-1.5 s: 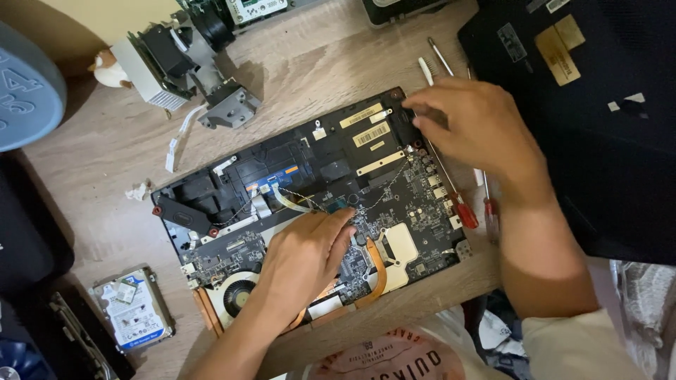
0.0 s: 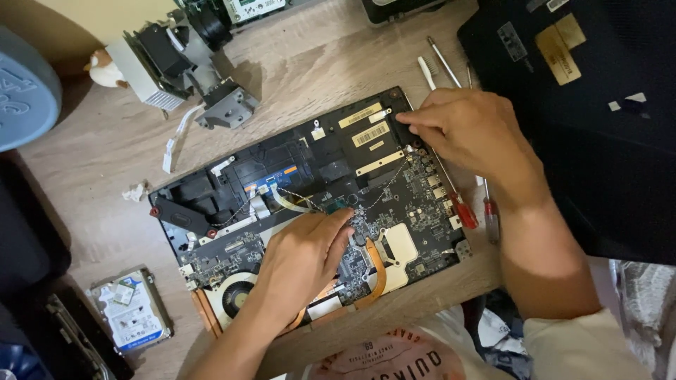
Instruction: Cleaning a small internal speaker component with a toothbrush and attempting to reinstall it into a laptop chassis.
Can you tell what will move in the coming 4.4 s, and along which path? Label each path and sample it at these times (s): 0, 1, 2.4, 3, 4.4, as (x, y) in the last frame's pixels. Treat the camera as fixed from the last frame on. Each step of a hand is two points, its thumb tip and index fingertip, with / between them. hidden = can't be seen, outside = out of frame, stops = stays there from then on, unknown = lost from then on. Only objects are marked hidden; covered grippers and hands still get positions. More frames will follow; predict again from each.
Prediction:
right hand: (413, 130)/(405, 125) (411, 101)/(391, 96) (415, 157)/(410, 153) (417, 152)/(422, 149) (417, 150)/(413, 146)

